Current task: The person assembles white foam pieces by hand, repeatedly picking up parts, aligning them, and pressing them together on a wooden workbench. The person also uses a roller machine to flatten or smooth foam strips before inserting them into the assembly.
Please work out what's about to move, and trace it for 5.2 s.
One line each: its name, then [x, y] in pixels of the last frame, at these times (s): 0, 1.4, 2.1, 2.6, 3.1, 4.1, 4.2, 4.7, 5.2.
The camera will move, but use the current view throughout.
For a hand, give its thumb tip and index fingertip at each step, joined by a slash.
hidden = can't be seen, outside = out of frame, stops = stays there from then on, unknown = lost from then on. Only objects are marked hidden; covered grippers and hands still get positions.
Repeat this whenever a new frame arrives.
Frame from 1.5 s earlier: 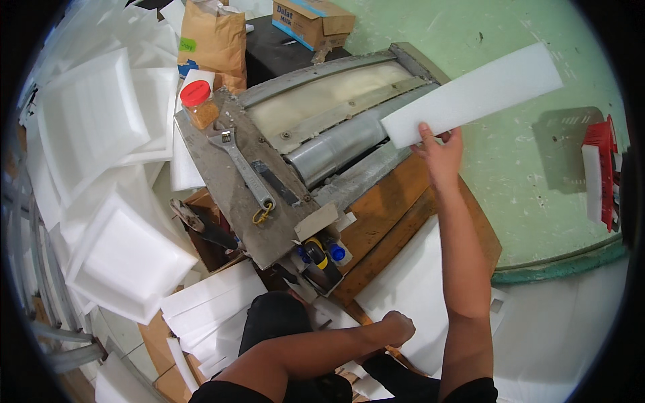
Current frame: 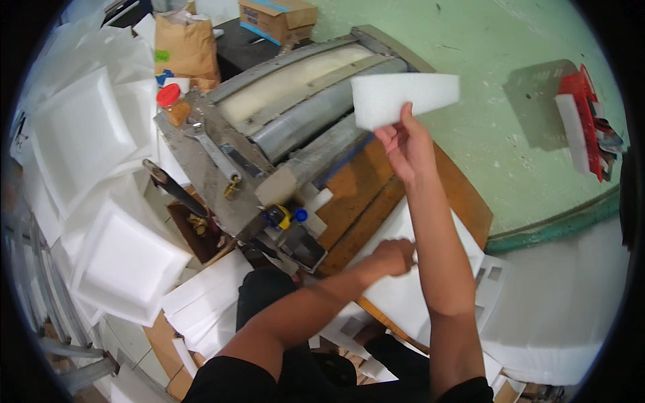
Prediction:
long white foam strip: [405, 98] [421, 64] [410, 31] [362, 31] [450, 137] [394, 295] [392, 295] [387, 290] [387, 288]
left hand: [408, 262]/[410, 247] [361, 171]/[371, 171] [370, 177]/[377, 176] [380, 190]/[385, 185] [369, 297]/[382, 284] [358, 236]/[352, 222] [362, 238]/[357, 227] [365, 240]/[359, 244] [365, 240]/[359, 245]
right hand: [404, 99]/[386, 98] [370, 92]/[384, 86] [358, 76]/[374, 69] [332, 61]/[348, 59] [467, 148]/[445, 141] [417, 332]/[424, 312] [413, 333]/[418, 314] [410, 327]/[412, 307] [409, 324]/[411, 306]

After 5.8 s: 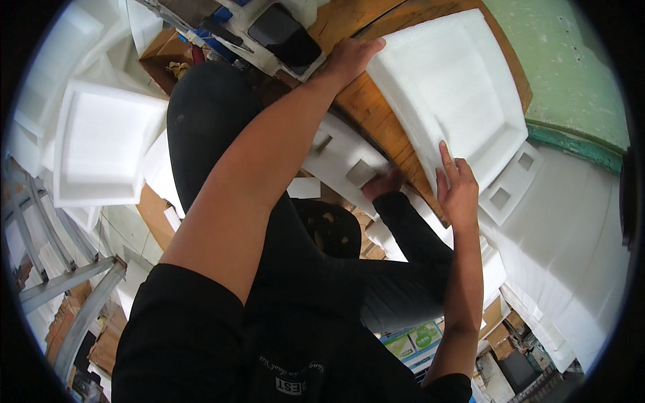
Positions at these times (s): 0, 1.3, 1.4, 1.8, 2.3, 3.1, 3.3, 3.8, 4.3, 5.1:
long white foam strip: [410, 115] [413, 111] [413, 112] [414, 113] [418, 124] [419, 130] [420, 118] [421, 122] [415, 113] [414, 112]
white foam tray assembly: [453, 97] [446, 87] [446, 88] [446, 90] [449, 100] [471, 119] [477, 119] [477, 129] [463, 120] [468, 121]
left hand: [382, 46]/[374, 57] [401, 55]/[379, 26] [399, 55]/[374, 28] [399, 57]/[373, 27] [411, 72]/[363, 26] [420, 117]/[442, 91] [431, 166]/[452, 169] [433, 155]/[450, 167] [423, 143]/[439, 155] [423, 142]/[436, 150]
right hand: [443, 174]/[444, 142] [443, 157]/[434, 125] [442, 156]/[433, 125] [443, 158]/[435, 126] [445, 154]/[435, 124] [470, 198]/[482, 177] [447, 202]/[463, 184] [448, 193]/[460, 181] [447, 185]/[456, 173] [436, 180]/[450, 168]

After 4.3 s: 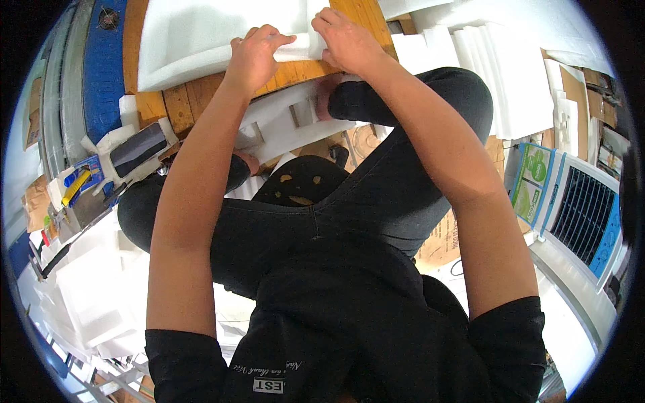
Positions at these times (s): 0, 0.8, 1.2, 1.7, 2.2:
long white foam strip: [225, 59] [223, 61] [224, 58] [212, 61] [233, 54]
white foam tray assembly: [227, 20] [226, 16] [226, 21] [210, 40] [271, 15]
left hand: [269, 54]/[291, 39] [268, 53]/[286, 41] [285, 50]/[287, 32] [280, 50]/[282, 15] [236, 59]/[242, 38]
right hand: [329, 43]/[316, 28] [318, 53]/[311, 31] [319, 48]/[311, 28] [320, 48]/[310, 25] [284, 47]/[280, 34]

